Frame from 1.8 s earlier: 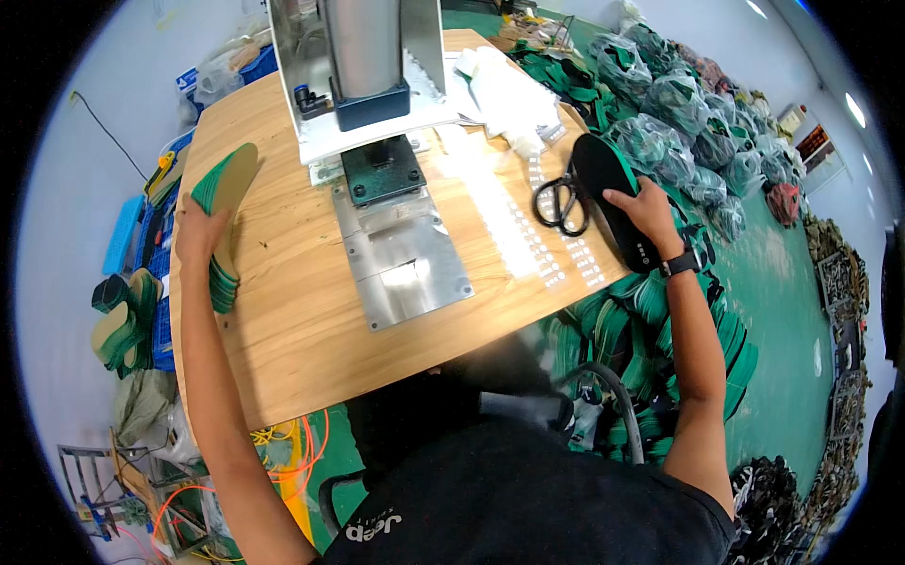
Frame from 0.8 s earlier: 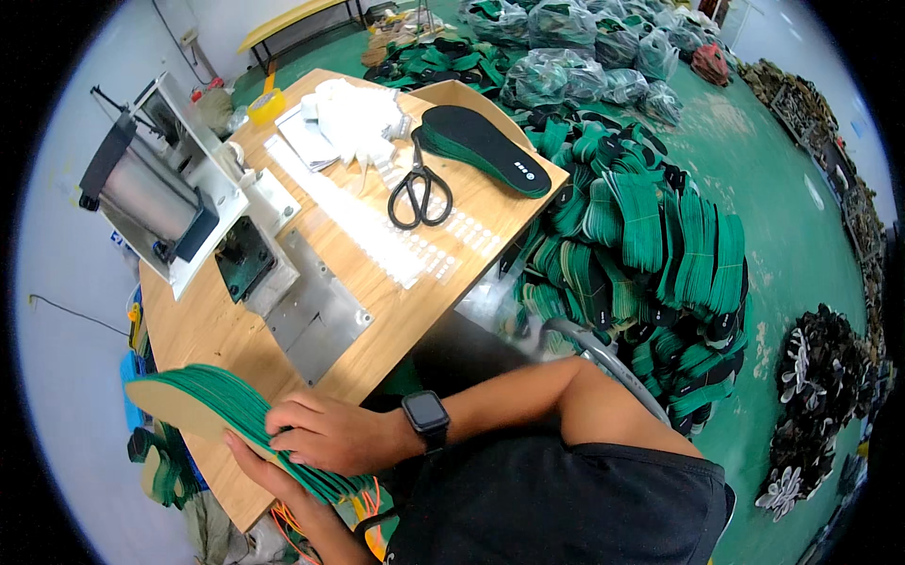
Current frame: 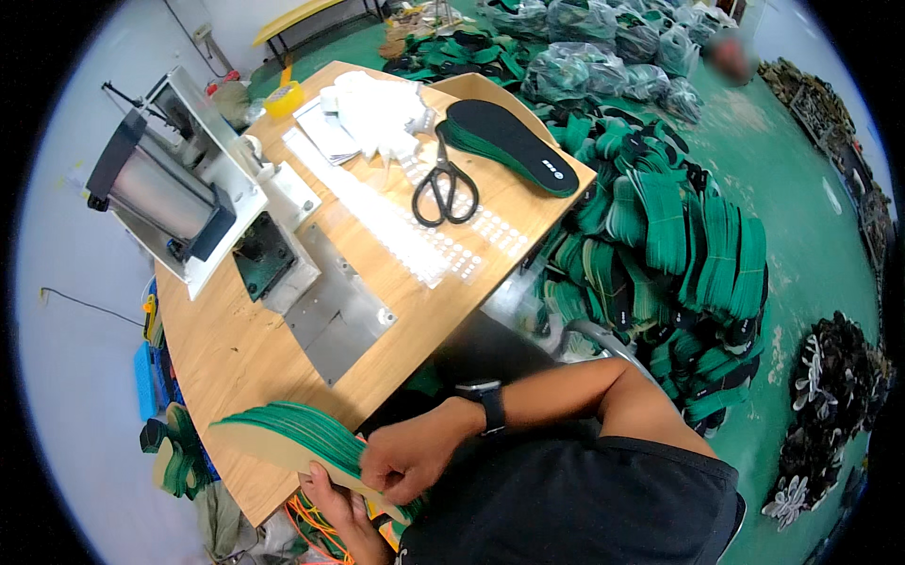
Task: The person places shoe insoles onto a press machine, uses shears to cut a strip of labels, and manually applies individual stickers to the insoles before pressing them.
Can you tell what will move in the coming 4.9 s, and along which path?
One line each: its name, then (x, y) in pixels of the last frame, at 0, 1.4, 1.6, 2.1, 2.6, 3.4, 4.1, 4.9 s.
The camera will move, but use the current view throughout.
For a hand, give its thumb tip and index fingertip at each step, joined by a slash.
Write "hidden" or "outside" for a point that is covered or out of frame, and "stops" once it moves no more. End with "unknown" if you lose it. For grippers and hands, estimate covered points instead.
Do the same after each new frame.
stack of black and green insoles: (311, 445) (293, 385) (309, 400) (315, 376) (306, 389) (320, 391) (316, 387) (329, 388)
left hand: (310, 463)/(309, 443) (211, 461)/(203, 399) (229, 428)/(221, 401) (285, 427)/(252, 403) (277, 441)/(257, 416) (305, 446)/(262, 428) (300, 436)/(258, 416) (277, 422)/(266, 407)
right hand: (395, 503)/(407, 484) (344, 416)/(312, 364) (354, 423)/(328, 390) (332, 414)/(308, 364) (348, 381)/(329, 341) (357, 374)/(343, 340) (357, 371)/(338, 325) (365, 357)/(350, 321)

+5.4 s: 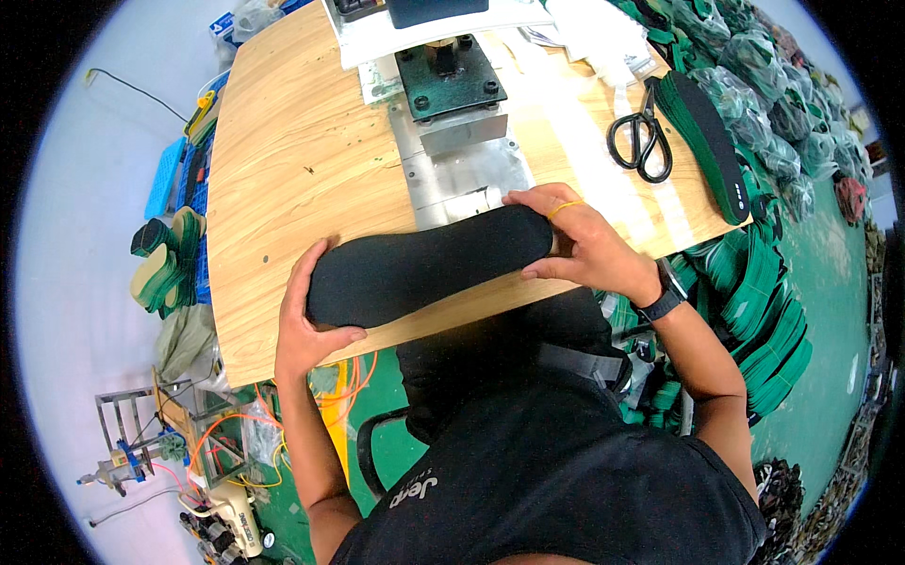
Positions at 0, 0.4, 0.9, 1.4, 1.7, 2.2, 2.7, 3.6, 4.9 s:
stack of black and green insoles: (427, 264) (427, 264) (423, 266) (412, 237) (396, 197) (388, 187) stops
black shears: (641, 134) (641, 134) (641, 134) (641, 134) (641, 134) (641, 134) (641, 134) (625, 130) (651, 312)
clear strip of logo labels: (656, 184) (656, 184) (656, 184) (656, 184) (656, 184) (656, 184) (656, 184) (607, 119) (516, 268)
left hand: (367, 337)/(324, 244) (371, 331)/(325, 240) (370, 332)/(296, 233) (352, 298)/(299, 210) (342, 258)/(291, 175) (335, 243)/(281, 165) (251, 274)/(228, 241) (608, 62)/(596, 80) (534, 248)/(539, 246)
right hand: (529, 280)/(516, 193) (528, 277)/(523, 178) (535, 280)/(536, 187) (521, 238)/(514, 174) (492, 191)/(496, 138) (484, 180)/(487, 138) (638, 104)/(644, 80) (623, 141)/(645, 129) (645, 355)/(626, 277)

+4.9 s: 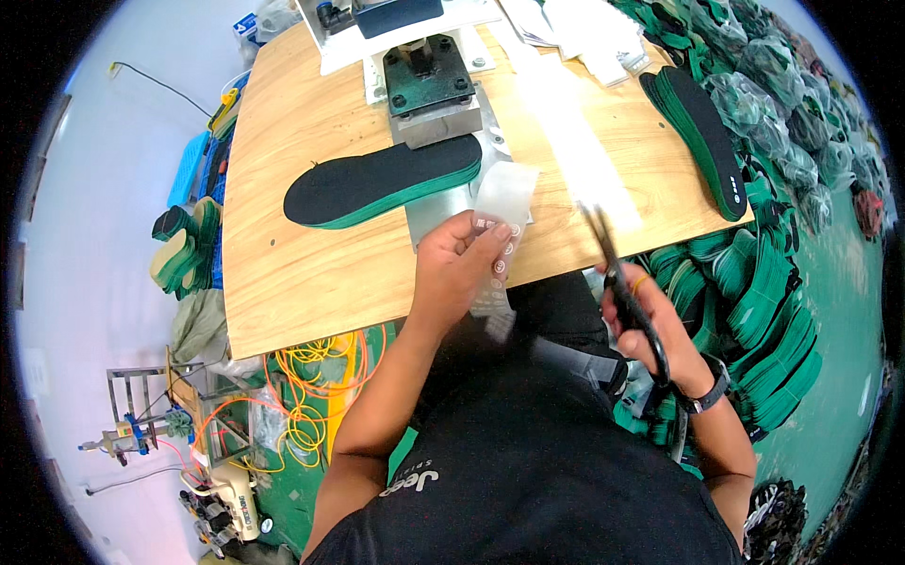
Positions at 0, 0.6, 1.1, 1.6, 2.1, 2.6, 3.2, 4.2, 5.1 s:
black shears: (626, 299) (626, 327) (617, 338) (643, 139) stops
clear strip of logo labels: (495, 254) (548, 296) (536, 315) (600, 367) (452, 312) (488, 239) (478, 227) (486, 227) (512, 233)
left hand: (503, 231)/(511, 231) (567, 279)/(563, 283) (553, 300)/(543, 304) (587, 353)/(586, 346) (431, 282)/(449, 272) (392, 193)/(370, 139) (405, 196)/(386, 146) (408, 194)/(386, 144) (362, 171)/(359, 168)
right hand: (613, 340)/(603, 264) (616, 384)/(601, 298) (606, 383)/(610, 316) (644, 148)/(659, 138) (459, 320)/(467, 314) (477, 201)/(478, 222) (465, 182)/(461, 199) (465, 169)/(463, 183) (522, 144)/(510, 151)

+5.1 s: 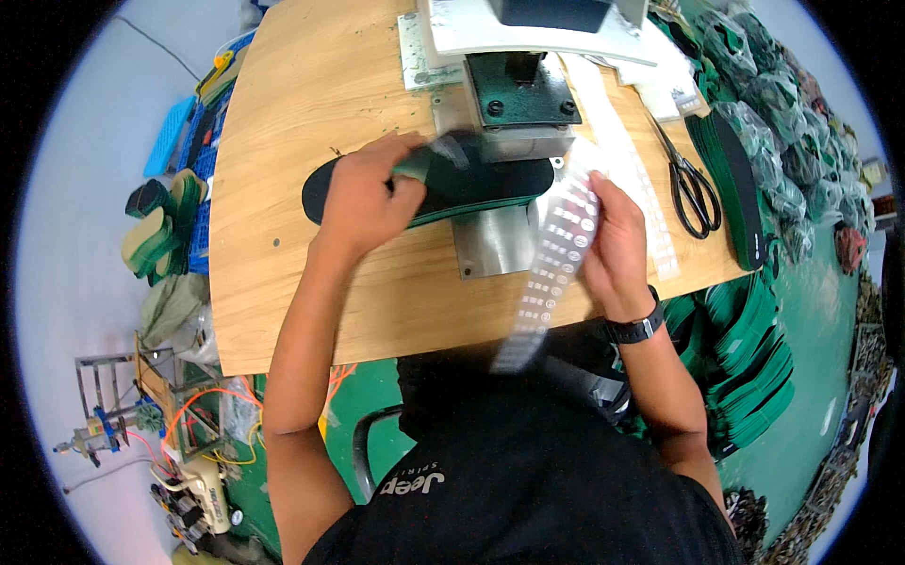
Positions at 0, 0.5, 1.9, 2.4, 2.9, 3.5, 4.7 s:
clear strip of logo labels: (556, 261) (533, 258) (559, 255) (549, 256) (536, 270) (528, 255) (561, 262)
left hand: (411, 174)/(406, 170) (403, 179)/(399, 179) (445, 197)/(434, 148) (392, 154)/(389, 162) (399, 157)/(391, 167) (407, 163)/(398, 166) (437, 197)/(427, 164)
right hand: (595, 179)/(581, 183) (556, 190)/(544, 203) (578, 188)/(565, 198) (564, 188)/(552, 198) (565, 190)/(552, 199) (532, 199)/(526, 216) (583, 199)/(569, 207)

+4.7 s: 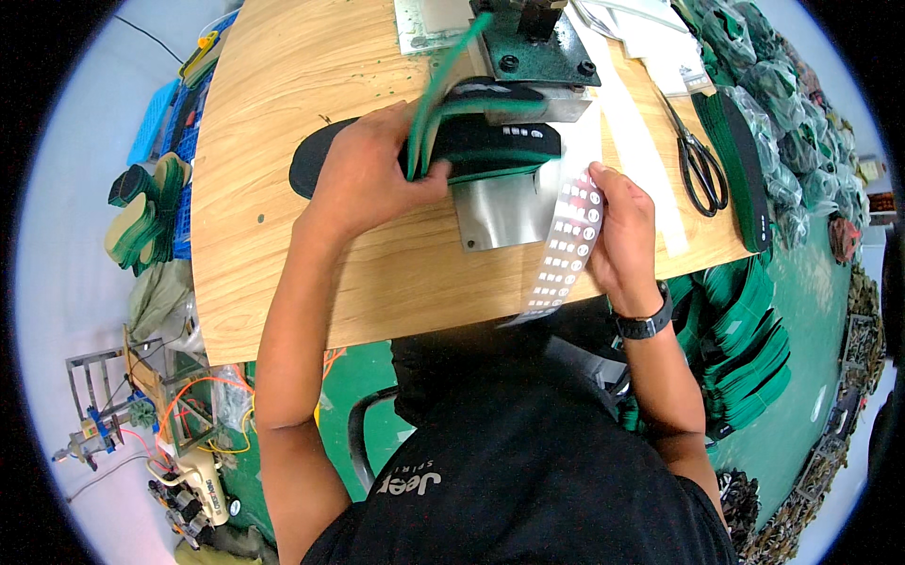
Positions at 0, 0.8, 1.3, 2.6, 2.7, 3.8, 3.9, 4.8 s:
stack of black and green insoles: (431, 141) (415, 144) (434, 141) (433, 142) (435, 140) (414, 148) (419, 140) (402, 147)
clear strip of logo labels: (570, 233) (532, 222) (532, 233) (534, 239) (535, 238) (531, 241) (530, 242) (529, 227)
left hand: (436, 161)/(425, 126) (392, 132)/(386, 130) (448, 171)/(436, 95) (443, 175)/(435, 95) (440, 174)/(434, 93) (406, 141)/(399, 120) (422, 158)/(412, 115) (379, 127)/(375, 122)
right hand: (594, 167)/(579, 175) (538, 160)/(533, 187) (549, 159)/(536, 186) (544, 159)/(536, 192) (541, 159)/(531, 190) (529, 162)/(523, 192) stops

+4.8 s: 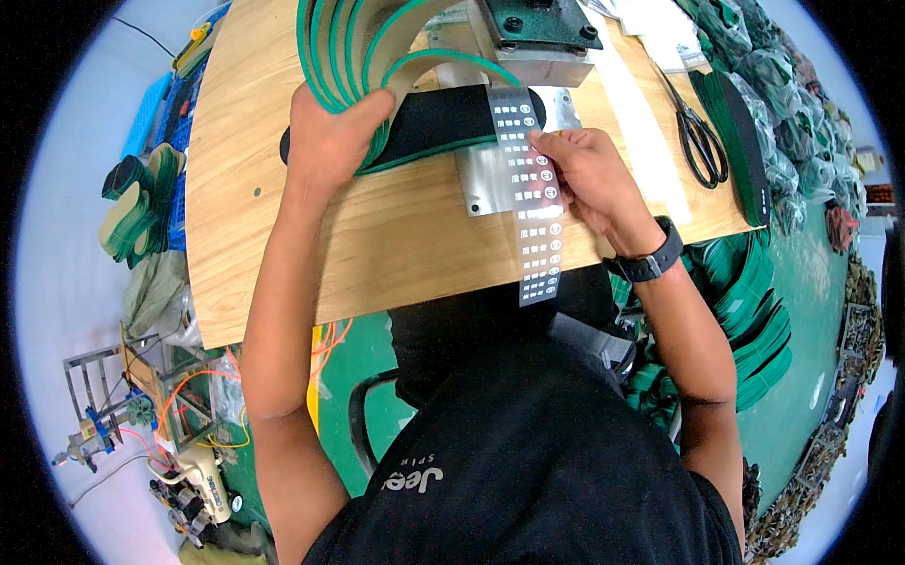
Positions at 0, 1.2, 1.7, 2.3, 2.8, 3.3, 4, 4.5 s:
stack of black and green insoles: (404, 113) (414, 117) (400, 118) (423, 116) (425, 110) (425, 110) (391, 117) (390, 117)
clear strip of logo labels: (533, 195) (536, 203) (529, 197) (533, 207) (556, 200) (554, 194) (526, 196) (529, 192)
left hand: (381, 92)/(377, 89) (409, 109)/(396, 81) (376, 99)/(366, 96) (436, 145)/(418, 69) (422, 134)/(409, 76) (431, 144)/(421, 70) (365, 95)/(353, 85) (372, 95)/(357, 83)
right hand: (533, 133)/(531, 163) (551, 131)/(544, 157) (531, 138)/(532, 167) (531, 138)/(532, 170) (576, 131)/(566, 155) (574, 129)/(567, 154) (525, 139)/(533, 175) (526, 137)/(536, 172)

